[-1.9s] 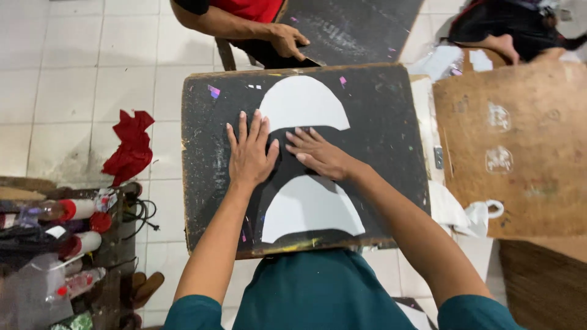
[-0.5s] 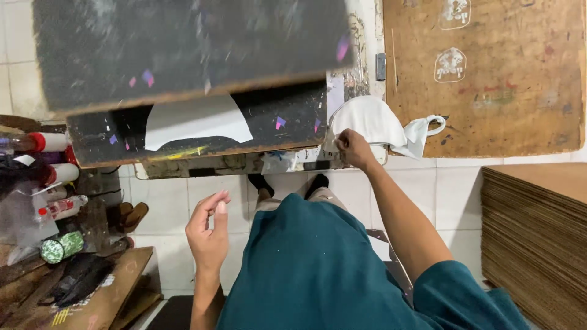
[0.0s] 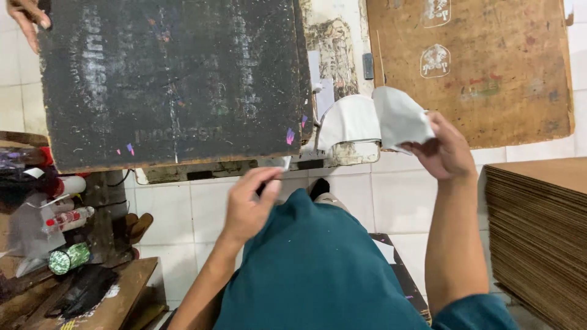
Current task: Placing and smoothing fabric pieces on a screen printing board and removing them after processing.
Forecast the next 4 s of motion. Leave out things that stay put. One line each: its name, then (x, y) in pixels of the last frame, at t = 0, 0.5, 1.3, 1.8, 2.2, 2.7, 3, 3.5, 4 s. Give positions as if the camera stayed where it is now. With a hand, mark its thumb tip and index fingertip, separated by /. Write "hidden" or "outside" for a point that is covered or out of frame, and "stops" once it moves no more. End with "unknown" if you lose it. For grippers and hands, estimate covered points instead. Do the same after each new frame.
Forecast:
white curved fabric piece: (401, 117) (300, 174) (165, 154) (160, 80) (170, 86) (168, 96) (169, 103) (171, 108) (173, 109)
left hand: (278, 180)/(282, 172) (281, 189)/(282, 189) (139, 155)/(141, 154) (130, 98)/(129, 88) (123, 114)/(128, 105) (128, 120)/(131, 113) (124, 130)/(128, 126) (125, 135)/(127, 134) (135, 142)/(130, 137)
right hand: (429, 124)/(424, 123) (348, 167)/(336, 167) (216, 142)/(220, 146) (201, 93)/(213, 74) (222, 110)/(221, 103) (214, 117)/(214, 111) (216, 125)/(216, 121) (217, 133)/(217, 129) (223, 130)/(223, 122)

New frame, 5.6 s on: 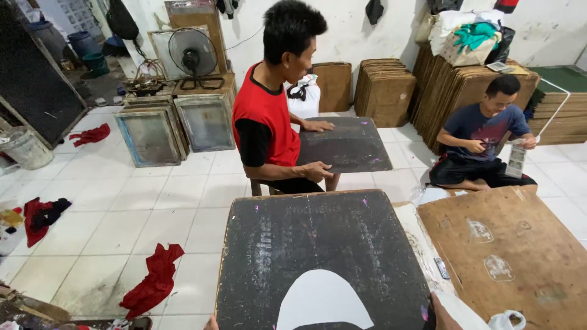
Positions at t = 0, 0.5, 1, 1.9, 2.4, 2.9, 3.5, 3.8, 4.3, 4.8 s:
white curved fabric piece: (459, 313) (459, 313) (459, 313) (459, 313) (457, 311) (457, 312) (441, 315) (505, 291) outside outside
right hand: (417, 329)/(430, 289) outside/(424, 283) outside/(478, 313) outside (428, 329)/(428, 328) (435, 327)/(433, 322) (438, 311)/(436, 312) (515, 282)/(514, 287) outside (403, 300)/(355, 310)

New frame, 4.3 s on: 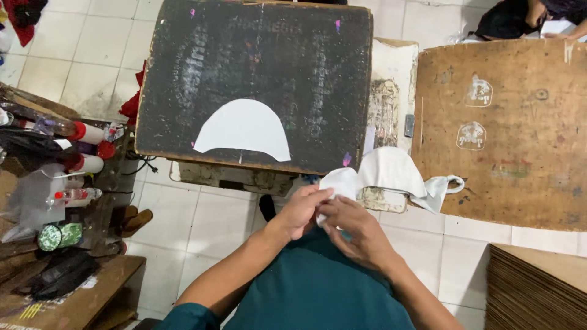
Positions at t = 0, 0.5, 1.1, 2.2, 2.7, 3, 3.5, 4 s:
white curved fabric piece: (339, 186) (224, 168) (228, 84) (252, 15) (253, 17) (252, 17) (253, 20) (251, 14)
left hand: (336, 188)/(338, 195) (223, 168)/(234, 164) (208, 86)/(213, 89) (216, 34)/(216, 34) (214, 40)/(213, 41) (212, 42)/(211, 43) (211, 44)/(208, 50) (244, 56)/(245, 31)
right hand: (323, 226)/(322, 229) (300, 144)/(261, 147) (274, 93)/(277, 100) (291, 51)/(295, 50) (293, 50)/(294, 47) (292, 49)/(294, 46) (297, 50)/(300, 47) (242, 63)/(250, 38)

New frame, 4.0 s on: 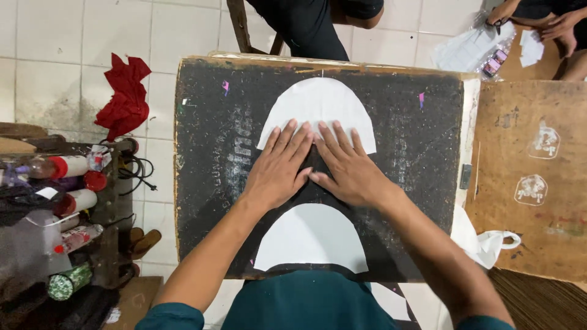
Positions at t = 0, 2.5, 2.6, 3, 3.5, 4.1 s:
white curved fabric piece: (463, 233) (435, 217) (435, 218) (543, 267) (429, 320) (339, 264)
right hand: (310, 177)/(314, 135) (403, 245)/(405, 239) (411, 241)/(412, 236) (585, 304)/(584, 303) outside (413, 310)/(404, 312)

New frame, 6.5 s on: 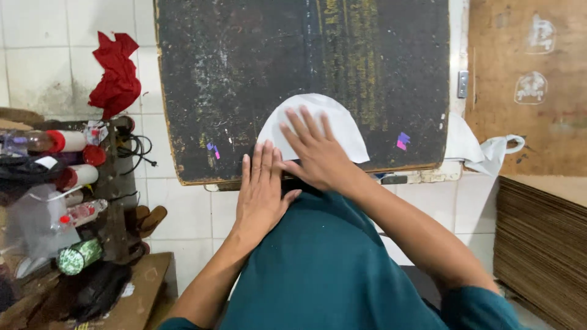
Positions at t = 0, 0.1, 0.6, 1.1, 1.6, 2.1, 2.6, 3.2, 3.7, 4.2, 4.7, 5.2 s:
white curved fabric piece: (461, 139) (461, 139) (461, 139) (461, 139) (461, 139) (457, 137) outside (352, 187) (307, 149) (307, 4) outside outside
left hand: (301, 192)/(278, 151) (298, 192)/(273, 153) (303, 181)/(269, 142) (371, 132)/(354, 89) (378, 124)/(353, 88) (390, 131)/(366, 97) (408, 161)/(378, 115) (327, 181)/(335, 164) (286, 147)/(296, 125) outside (255, 2)/outside (255, 2)/outside
right hand: (280, 165)/(284, 124) (274, 144)/(276, 104) (352, 177)/(364, 139) (494, 153)/(497, 142) (411, 172)/(418, 155) (417, 156)/(417, 155) outside (388, 215)/(382, 203) (362, 150)/(344, 142) outside/(355, 1) (358, 8)/(357, 3) (359, 16)/(358, 8)

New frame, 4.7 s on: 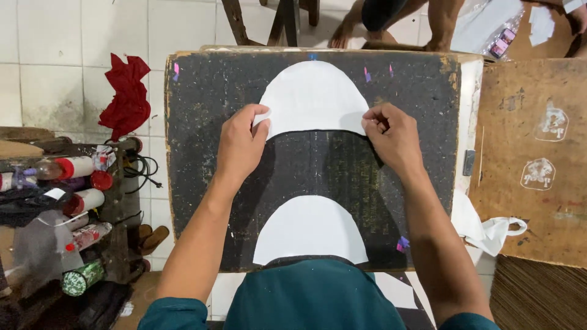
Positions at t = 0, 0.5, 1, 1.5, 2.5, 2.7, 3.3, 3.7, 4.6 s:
left hand: (264, 121)/(265, 108) (264, 121)/(264, 116) (260, 132)/(261, 129) (272, 144)/(261, 128) (284, 161)/(260, 127) (276, 161)/(248, 132) (287, 162)/(261, 128) (250, 216)/(219, 190) outside/(392, 321)
right hand: (367, 124)/(367, 119) (367, 130)/(367, 122) (366, 136)/(367, 130) (333, 146)/(333, 122) (265, 91)/(271, 47) (250, 134)/(232, 102) (339, 170)/(356, 132) (403, 235)/(408, 208) (409, 231)/(414, 228)

